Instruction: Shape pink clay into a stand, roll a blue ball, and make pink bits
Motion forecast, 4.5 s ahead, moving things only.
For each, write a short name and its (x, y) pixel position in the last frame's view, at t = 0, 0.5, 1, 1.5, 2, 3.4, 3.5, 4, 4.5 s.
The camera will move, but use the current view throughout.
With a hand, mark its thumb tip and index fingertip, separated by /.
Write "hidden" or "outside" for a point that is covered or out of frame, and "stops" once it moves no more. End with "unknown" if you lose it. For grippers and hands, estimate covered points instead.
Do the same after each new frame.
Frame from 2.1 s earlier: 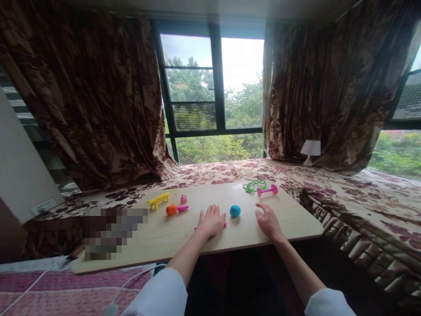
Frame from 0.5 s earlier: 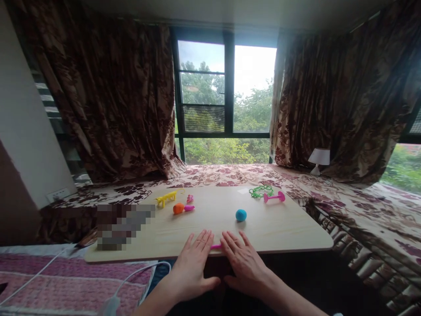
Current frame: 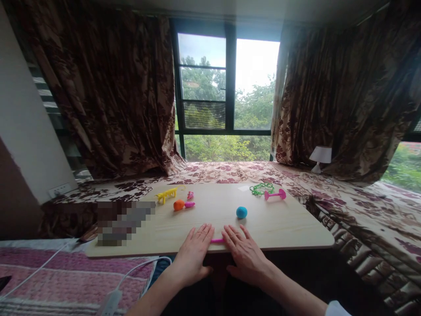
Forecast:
long pink clay rope: (216, 241) (215, 237) (210, 240) (211, 239) (216, 232) (219, 232) (219, 231) (222, 230) (223, 230)
left hand: (208, 268)/(216, 230) (209, 259)/(212, 222) (201, 267)/(208, 238) (201, 271)/(209, 241) (209, 255)/(213, 227) (222, 259)/(226, 229) (222, 257)/(226, 227) stops
right hand: (228, 270)/(222, 232) (226, 261)/(221, 227) (218, 280)/(211, 239) (217, 282)/(213, 240) (227, 261)/(223, 228) (230, 262)/(228, 227) (230, 260)/(228, 225) stops

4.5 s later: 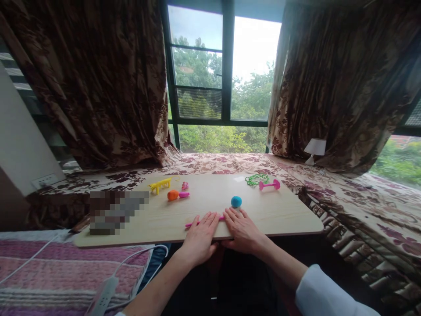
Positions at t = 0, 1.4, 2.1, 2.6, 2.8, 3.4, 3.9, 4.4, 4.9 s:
long pink clay rope: (216, 219) (215, 219) (209, 220) (209, 220) (209, 229) stops
left hand: (214, 243)/(220, 217) (204, 244)/(217, 215) (201, 249)/(201, 216) (200, 249)/(202, 218) (196, 265)/(200, 227) (195, 265)/(200, 227) (193, 264)/(200, 229) (191, 262)/(199, 227) (188, 262)/(199, 228)
right hand: (225, 246)/(224, 213) (219, 247)/(221, 214) (220, 254)/(220, 217) (219, 253)/(219, 217) (223, 269)/(220, 226) unknown

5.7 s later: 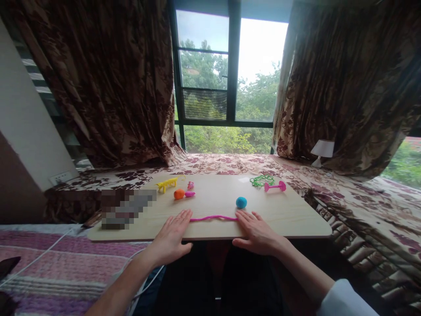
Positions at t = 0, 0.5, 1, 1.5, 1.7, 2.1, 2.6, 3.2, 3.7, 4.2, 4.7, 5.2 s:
long pink clay rope: (214, 217) (214, 216) (214, 214) (212, 226) (210, 223) (212, 224) (215, 222) stops
left hand: (188, 242)/(193, 213) (183, 242)/(194, 215) (180, 242)/(195, 215) (173, 246)/(188, 219) (182, 225)/(188, 219) (192, 225)/(197, 212) (211, 247)/(217, 220) (209, 246)/(218, 218) (208, 244)/(218, 217) (210, 248)/(222, 219) (211, 243)/(223, 220) (210, 243)/(222, 217)
right hand: (236, 244)/(236, 213) (236, 249)/(235, 215) (236, 250)/(233, 215) (242, 257)/(235, 224) (242, 247)/(234, 221) (235, 242)/(231, 217) (221, 254)/(221, 219) (223, 247)/(222, 214) (223, 247)/(222, 214) (228, 252)/(226, 217) (228, 254)/(227, 217) (227, 250)/(226, 215)

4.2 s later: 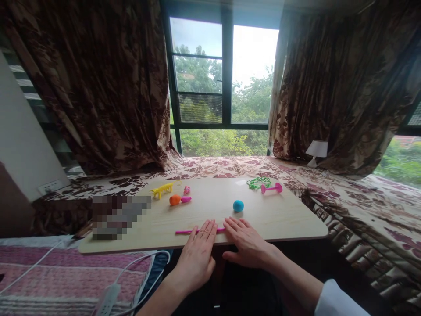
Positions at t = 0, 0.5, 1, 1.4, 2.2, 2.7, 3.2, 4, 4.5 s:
left hand: (207, 257)/(219, 226) (208, 252)/(220, 226) (206, 252)/(219, 223) (206, 253)/(220, 225) (199, 268)/(219, 234) (199, 265)/(218, 232) (198, 263)/(215, 230) (205, 252)/(217, 225) (203, 251)/(218, 225)
right hand: (225, 260)/(223, 224) (226, 262)/(223, 224) (225, 258)/(223, 221) (227, 262)/(223, 224) (232, 278)/(224, 233) (232, 273)/(224, 231) (221, 267)/(218, 227) (227, 254)/(218, 223) (233, 252)/(220, 224)

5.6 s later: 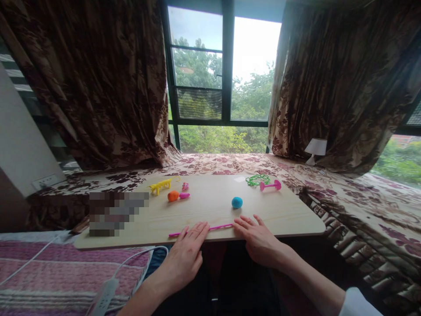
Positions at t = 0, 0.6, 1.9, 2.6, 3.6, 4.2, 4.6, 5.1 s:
long pink clay rope: (212, 228) (207, 221) (208, 224) (209, 233) (202, 223) (202, 225) (202, 224) (200, 228)
left hand: (195, 254)/(211, 229) (174, 226)/(177, 230) (206, 253)/(199, 215) (204, 259)/(202, 221) (190, 254)/(195, 223) (183, 252)/(196, 222) (183, 249)/(196, 221) (173, 253)/(188, 221)
right hand: (249, 246)/(233, 226) (245, 219)/(244, 222) (223, 251)/(225, 219) (227, 263)/(225, 223) (195, 262)/(199, 223) (198, 260)/(199, 220) (198, 257)/(198, 219) (203, 251)/(198, 221)

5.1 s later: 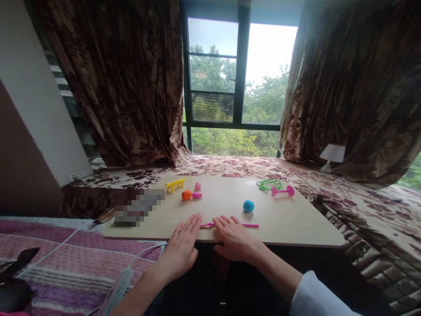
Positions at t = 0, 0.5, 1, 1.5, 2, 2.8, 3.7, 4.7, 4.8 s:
long pink clay rope: (214, 226) (210, 227) (210, 223) (205, 226) (201, 225) stops
left hand: (189, 247)/(203, 218) (180, 251)/(197, 224) (177, 252)/(196, 224) (162, 258)/(182, 227) (164, 257)/(183, 227) (159, 251)/(181, 226) (158, 245)/(169, 226) (159, 246)/(176, 223) (157, 254)/(176, 229)
right hand: (216, 248)/(212, 219) (212, 254)/(204, 224) (213, 251)/(204, 223) (211, 249)/(202, 220) (203, 252)/(191, 224) (205, 253)/(193, 223) (213, 248)/(201, 222) stops

